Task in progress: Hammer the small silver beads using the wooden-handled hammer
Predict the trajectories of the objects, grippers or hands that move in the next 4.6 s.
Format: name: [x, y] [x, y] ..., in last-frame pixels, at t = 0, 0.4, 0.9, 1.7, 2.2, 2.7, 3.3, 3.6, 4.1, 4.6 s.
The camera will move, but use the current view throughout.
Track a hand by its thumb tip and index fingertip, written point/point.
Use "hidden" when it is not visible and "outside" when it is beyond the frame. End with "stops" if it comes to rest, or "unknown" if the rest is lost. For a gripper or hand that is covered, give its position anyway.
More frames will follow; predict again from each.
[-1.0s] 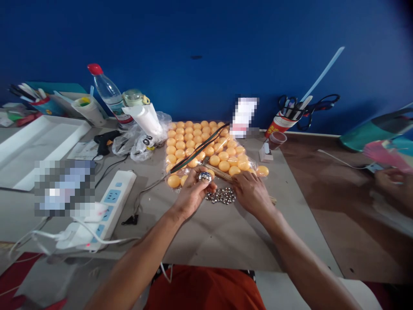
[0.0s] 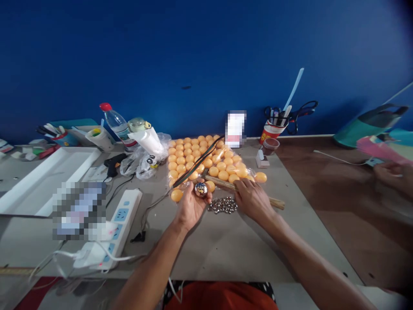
silver-studded ball: [201, 189] [198, 188] [193, 187] stops
wooden-handled hammer: [235, 188] [237, 182] [230, 188] [226, 189] [229, 188] [227, 189] [228, 189] [228, 189] [225, 190] [225, 191]
left hand: [195, 180]/[203, 183] [207, 190]/[201, 184] [188, 179]/[193, 180] [190, 181]/[192, 174] [190, 181]/[192, 175] [191, 180]/[194, 178] stops
right hand: [238, 191]/[235, 189] [240, 187]/[235, 183] [234, 194]/[234, 198] [232, 194]/[235, 200] [233, 193]/[236, 201] [232, 194]/[236, 202] stops

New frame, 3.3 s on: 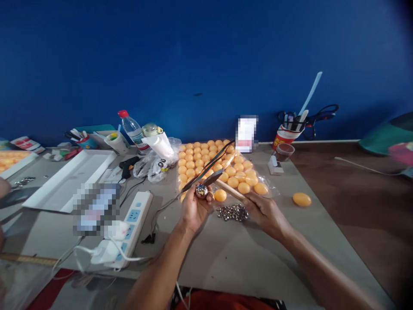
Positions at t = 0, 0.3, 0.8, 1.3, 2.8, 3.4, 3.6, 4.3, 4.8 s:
right hand: [243, 200]/[248, 210] [243, 201]/[247, 210] [242, 201]/[246, 210] [241, 201]/[245, 211] [242, 201]/[242, 205] [242, 201]/[242, 206] [241, 201]/[240, 205] [242, 200]/[244, 208] [241, 201]/[245, 209]

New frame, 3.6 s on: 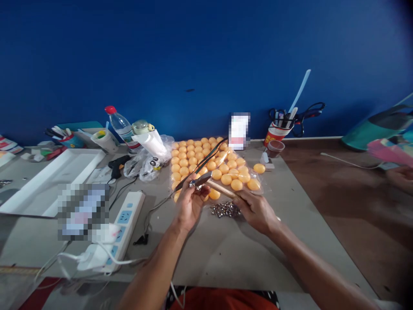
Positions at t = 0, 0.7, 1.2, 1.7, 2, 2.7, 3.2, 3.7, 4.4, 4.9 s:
left hand: [198, 184]/[195, 174] [195, 183]/[194, 174] [193, 183]/[194, 175] [191, 182]/[193, 174] [192, 182]/[193, 174] [194, 183]/[194, 174] [193, 183]/[194, 174] [191, 181]/[193, 173] [185, 178]/[193, 178] [181, 177]/[192, 180]

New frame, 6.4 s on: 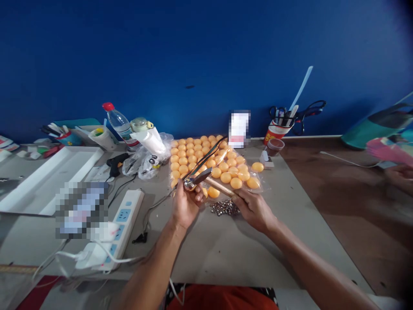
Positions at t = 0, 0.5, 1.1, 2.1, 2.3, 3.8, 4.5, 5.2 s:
silver-studded ball: [189, 184] [191, 184] [193, 186] [195, 188] [196, 188] [202, 189] [206, 190] [211, 192]
wooden-handled hammer: [229, 192] [232, 191] [230, 192] [239, 185] [237, 185] [237, 189] stops
left hand: [183, 176]/[193, 184] [185, 175]/[193, 187] [187, 176]/[195, 188] [200, 184]/[198, 182] [201, 185]/[199, 182] [199, 182]/[204, 182] [205, 185]/[208, 181] [215, 193]/[213, 184]
right hand: [235, 197]/[235, 202] [235, 196]/[236, 202] [235, 196]/[235, 201] [240, 187]/[239, 180] [238, 188]/[238, 179] [230, 200]/[224, 202] [236, 201]/[224, 198] [231, 201]/[229, 201]

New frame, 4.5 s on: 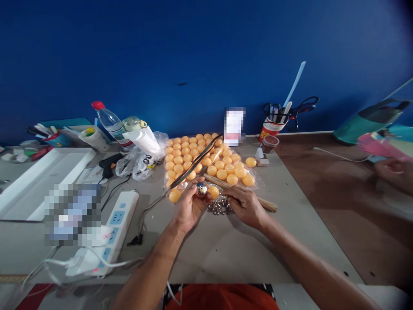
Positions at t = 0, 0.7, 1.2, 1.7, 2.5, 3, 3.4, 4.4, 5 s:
silver-studded ball: [201, 189] [207, 192] [212, 193] [214, 194] [215, 195] [215, 195] stops
left hand: [200, 185]/[203, 180] [210, 192]/[208, 183] [212, 194]/[211, 185] [214, 197]/[214, 188] [215, 197]/[215, 189] [216, 198]/[216, 190] [217, 198]/[215, 190] [218, 199]/[217, 191] [219, 201]/[218, 191]
right hand: [232, 199]/[220, 197] [226, 200]/[225, 200] [226, 200]/[226, 201] [223, 199]/[224, 201] [222, 199]/[224, 198] [222, 200]/[225, 200] [221, 201]/[224, 201] [221, 200]/[226, 201] [221, 198]/[227, 200]

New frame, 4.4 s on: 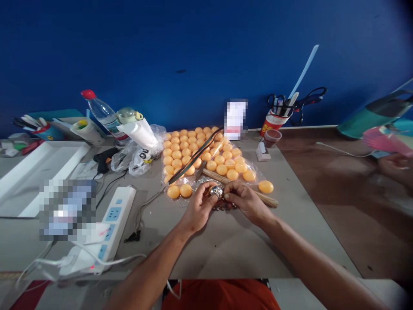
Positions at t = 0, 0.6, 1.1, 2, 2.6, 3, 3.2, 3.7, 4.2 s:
silver-studded ball: [216, 192] [217, 193] [205, 185] [199, 186] [197, 186] [196, 182] [196, 181] [191, 179] [190, 178]
wooden-handled hammer: [232, 183] [232, 183] [232, 184] [232, 184] [237, 174] [234, 182] [234, 184] [231, 186] [227, 186]
left hand: [218, 195]/[217, 187] [219, 197]/[218, 187] [207, 186]/[206, 176] [203, 184]/[203, 180] [200, 182]/[200, 180] [192, 178]/[196, 171] [196, 180]/[195, 171] [187, 177]/[189, 169] [190, 179]/[185, 163]
right hand: [221, 196]/[225, 197] [221, 194]/[227, 196] [235, 185]/[232, 184] [235, 187]/[234, 184] [241, 183]/[238, 173] [235, 187]/[237, 196] [235, 188]/[240, 198] [235, 190]/[233, 192] [234, 191]/[231, 191]

